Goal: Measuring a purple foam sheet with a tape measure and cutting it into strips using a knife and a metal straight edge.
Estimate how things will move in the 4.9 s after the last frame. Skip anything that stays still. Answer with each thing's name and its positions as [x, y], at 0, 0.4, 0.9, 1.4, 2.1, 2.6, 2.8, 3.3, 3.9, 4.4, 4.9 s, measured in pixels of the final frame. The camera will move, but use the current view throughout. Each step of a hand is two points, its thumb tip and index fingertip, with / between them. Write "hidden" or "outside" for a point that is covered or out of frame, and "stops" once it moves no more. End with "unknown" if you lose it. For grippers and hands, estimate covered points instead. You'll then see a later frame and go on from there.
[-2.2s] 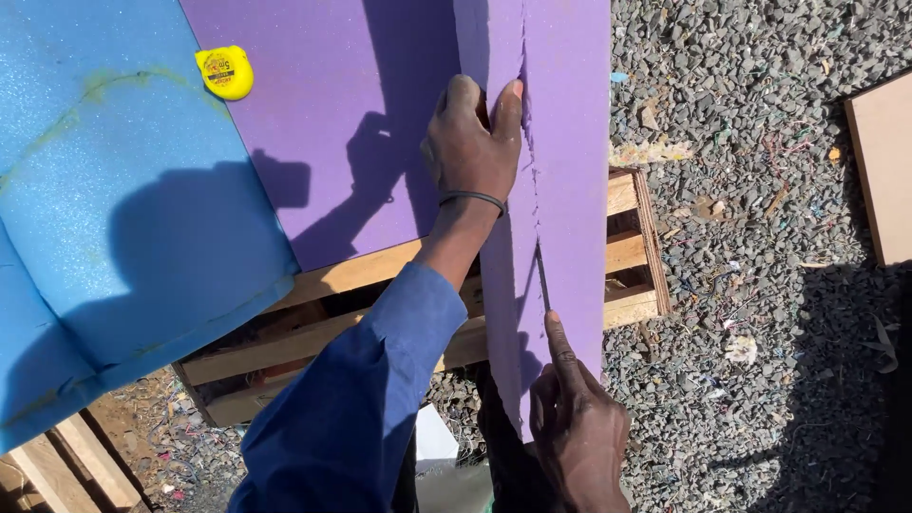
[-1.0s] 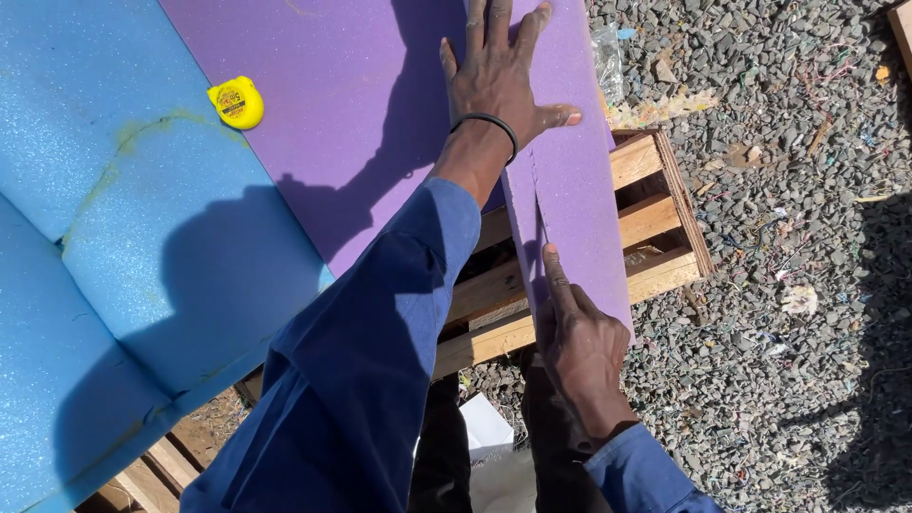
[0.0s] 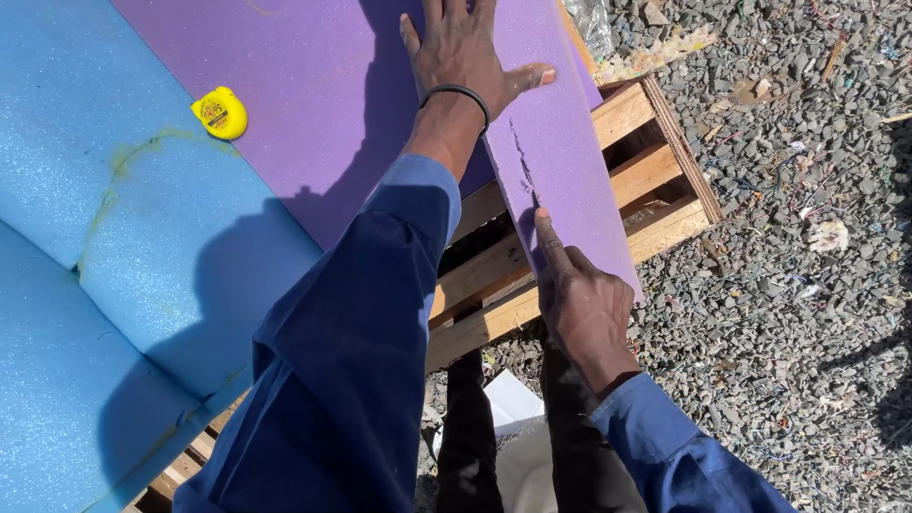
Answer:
long purple foam block: [549, 143] [550, 139] [544, 149] [524, 110] [491, 48] outside [688, 15] [497, 198] [586, 127] [661, 146] [693, 147]
long thin metal blade: [534, 197] [520, 157] [554, 272] [573, 316] [546, 283] [520, 251] [634, 315] [710, 257] [799, 189] [754, 214] [725, 181]
right hand: [560, 272]/[547, 212] [538, 234]/[533, 182] [581, 336]/[581, 311] [586, 369]/[589, 349] [684, 381]/[691, 385] [505, 302]/[486, 305] [620, 358]/[577, 367] [681, 314]/[679, 316] [772, 246]/[738, 242] [745, 292]/[723, 279] [713, 283]/[703, 263]

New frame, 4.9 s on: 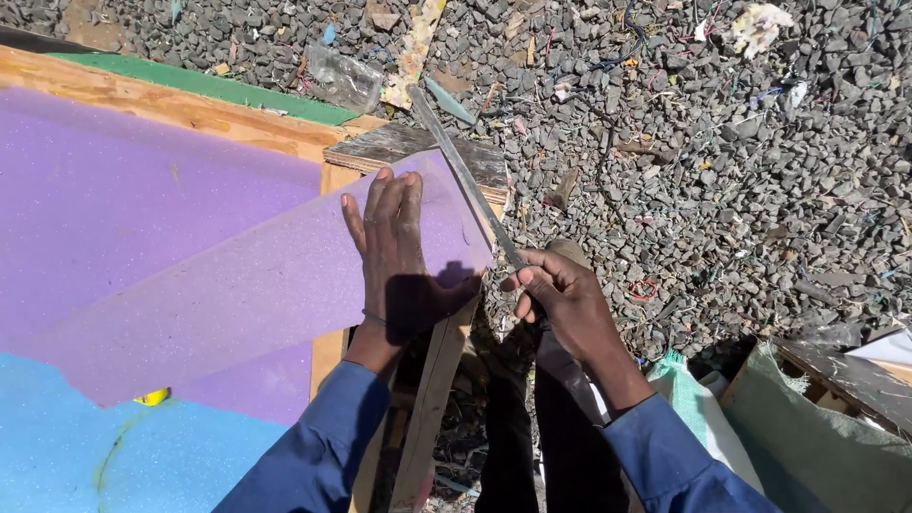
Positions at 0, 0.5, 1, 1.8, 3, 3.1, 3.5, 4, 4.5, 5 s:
long purple foam block: [278, 282] [283, 277] [277, 275] [259, 298] [271, 282] [269, 284] [261, 282] [271, 285] [278, 279] [307, 271]
long thin metal blade: [465, 178] [485, 250] [474, 309] [379, 115] [423, 331] [429, 340] [408, 267] [347, 191] [322, 172] [343, 262]
thin purple foam slice: hidden hidden hidden [412, 224] [332, 270] [328, 271] [324, 260] [305, 239] [296, 243] [277, 251]
left hand: [488, 251]/[412, 176] [490, 262]/[411, 177] [477, 259]/[400, 179] [414, 259]/[399, 260] [292, 290]/[293, 267] [294, 292]/[291, 278] [303, 289]/[286, 281] [366, 255]/[274, 264] [349, 257]/[268, 261] [304, 266]/[260, 259]
right hand: [528, 279]/[518, 258] [516, 305]/[509, 305] [493, 344]/[484, 349] [455, 288]/[451, 287] [448, 384]/[443, 366] [454, 392]/[452, 372] [451, 370]/[449, 367] [402, 305]/[396, 320] [395, 344]/[393, 350] [378, 366]/[377, 371]

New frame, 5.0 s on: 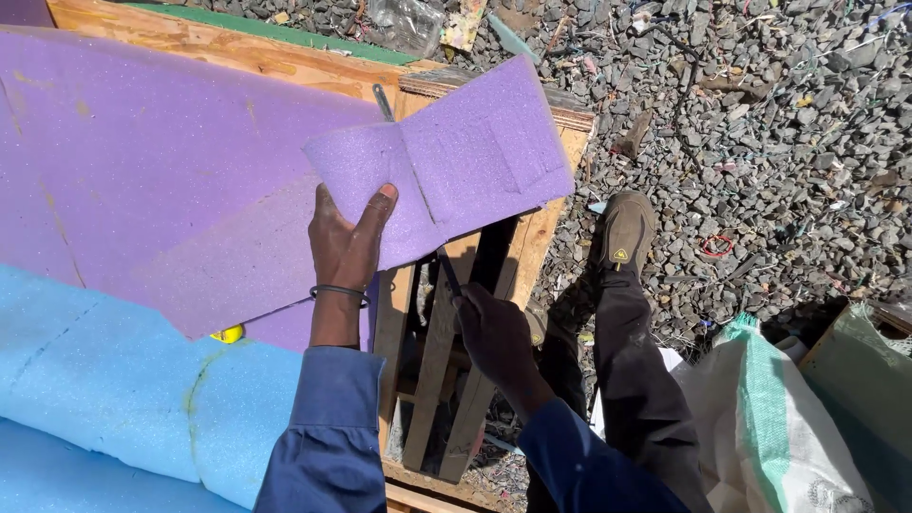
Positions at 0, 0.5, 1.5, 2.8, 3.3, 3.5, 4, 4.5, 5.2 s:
long purple foam block: [392, 192] [395, 165] [395, 144] [395, 190] [393, 189] [398, 186] [410, 181] [409, 181] [414, 193]
long thin metal blade: [420, 192] [414, 239] [367, 120] [402, 309] [421, 243] [415, 274] [365, 182] [365, 216] [344, 202]
thin purple foam slice: [363, 171] [320, 105] [317, 124] [313, 192] [311, 196] [298, 189] [294, 218] [289, 213] [284, 223]
left hand: [394, 182]/[343, 183] [316, 77]/[324, 83] [285, 103]/[306, 104] [259, 193]/[277, 181] [296, 205]/[263, 219] [380, 201]/[263, 217] [314, 234]/[244, 234] [302, 223]/[239, 225] [284, 240]/[248, 228]
right hand: [456, 299]/[452, 306] [465, 343]/[456, 321] [382, 215]/[381, 176] [417, 366]/[429, 328] [464, 337]/[461, 360] [439, 332]/[439, 339] [403, 287]/[401, 294] [404, 323]/[399, 313] [384, 303]/[382, 315]

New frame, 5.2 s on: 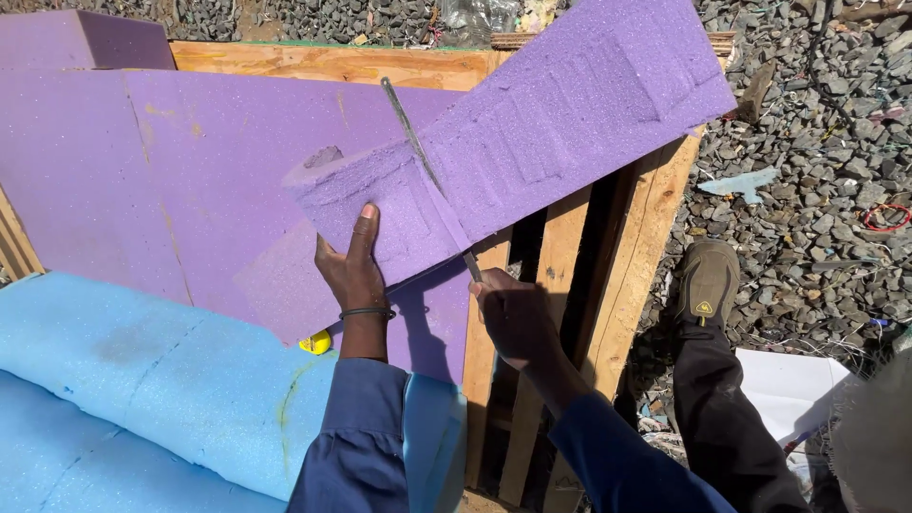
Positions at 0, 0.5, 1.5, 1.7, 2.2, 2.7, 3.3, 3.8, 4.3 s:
long purple foam block: [506, 157] [503, 150] [503, 152] [495, 160] [507, 159] [511, 151] [495, 155] [664, 86] [655, 83]
long thin metal blade: [430, 174] [414, 164] [458, 285] [467, 271] [390, 193] [369, 177] [480, 191] [591, 62] [478, 171]
thin purple foam slice: [370, 200] [354, 211] [336, 251] [333, 241] [325, 229] [311, 230] [300, 253] [402, 177] [398, 206]
left hand: [372, 215]/[336, 209] [329, 217]/[335, 208] [295, 265]/[272, 289] [303, 251]/[284, 267] [380, 236]/[272, 261] [352, 246]/[268, 259] [302, 270]/[239, 275] [428, 210]/[350, 203] [410, 221]/[337, 225]
right hand: [478, 284]/[475, 300] [461, 276]/[463, 295] [513, 375]/[507, 372] [516, 368]/[511, 366] [438, 297]/[438, 299] [425, 283]/[427, 286] [496, 312]/[492, 308] [605, 239]/[592, 240] [531, 274]/[522, 282]

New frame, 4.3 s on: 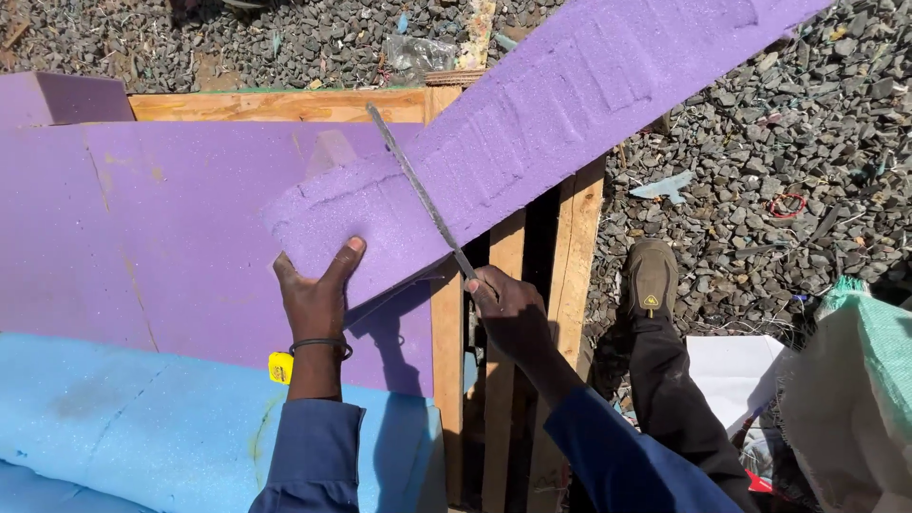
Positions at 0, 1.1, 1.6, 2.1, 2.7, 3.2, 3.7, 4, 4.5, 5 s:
long purple foam block: [556, 107] [533, 128] [512, 137] [532, 133] [534, 124] [519, 134] [513, 139] [486, 151] [490, 154] [468, 169]
long thin metal blade: [420, 192] [406, 224] [454, 330] [515, 307] [484, 281] [414, 257] [422, 300] [400, 255] [428, 335] [409, 317]
thin purple foam slice: [349, 228] [338, 243] [325, 242] [345, 250] [335, 240] [330, 249] [325, 251] [322, 260] [307, 260] [296, 258]
left hand: [359, 239]/[295, 251] [316, 265]/[319, 265] [295, 269]/[304, 264] [326, 278]/[280, 305] [385, 247]/[276, 289] [367, 271]/[277, 290] [350, 269]/[270, 289] [342, 276]/[270, 295] [307, 293]/[279, 299] [289, 295]/[263, 303]
right hand: [476, 279]/[471, 288] [456, 309]/[460, 322] [501, 402]/[499, 402] [566, 411]/[558, 404] [544, 385]/[535, 380] [469, 341]/[461, 338] [449, 356]/[449, 355] [451, 346]/[450, 344] [468, 396]/[465, 391] [433, 360]/[432, 364]

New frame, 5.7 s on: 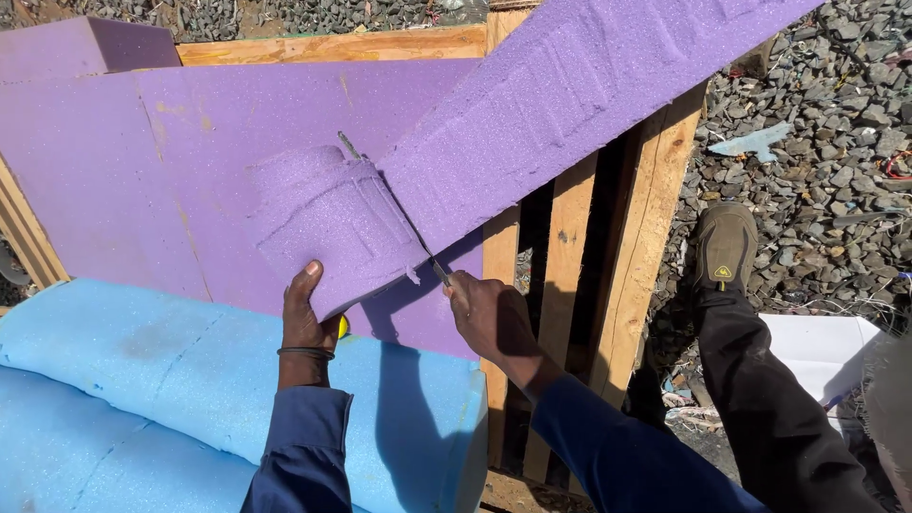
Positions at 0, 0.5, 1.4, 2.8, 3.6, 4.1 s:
long purple foam block: [549, 100] [531, 107] [529, 126] [504, 136] [503, 152] [514, 135]
long thin metal blade: [396, 209] [424, 226] [366, 199] [364, 220] [346, 189] [347, 188]
thin purple foam slice: [335, 231] [323, 236] [316, 241] [312, 269] [313, 299] [283, 357]
left hand: [317, 269]/[320, 257] [299, 283]/[309, 262] [289, 293]/[303, 267] [323, 284]/[284, 306] [312, 323]/[281, 339] [300, 383]/[297, 394]
right hand: [455, 294]/[457, 300] [481, 322]/[477, 321] [429, 285]/[433, 284] [428, 297]/[436, 291] [435, 272]/[436, 259] [440, 235]/[447, 226]

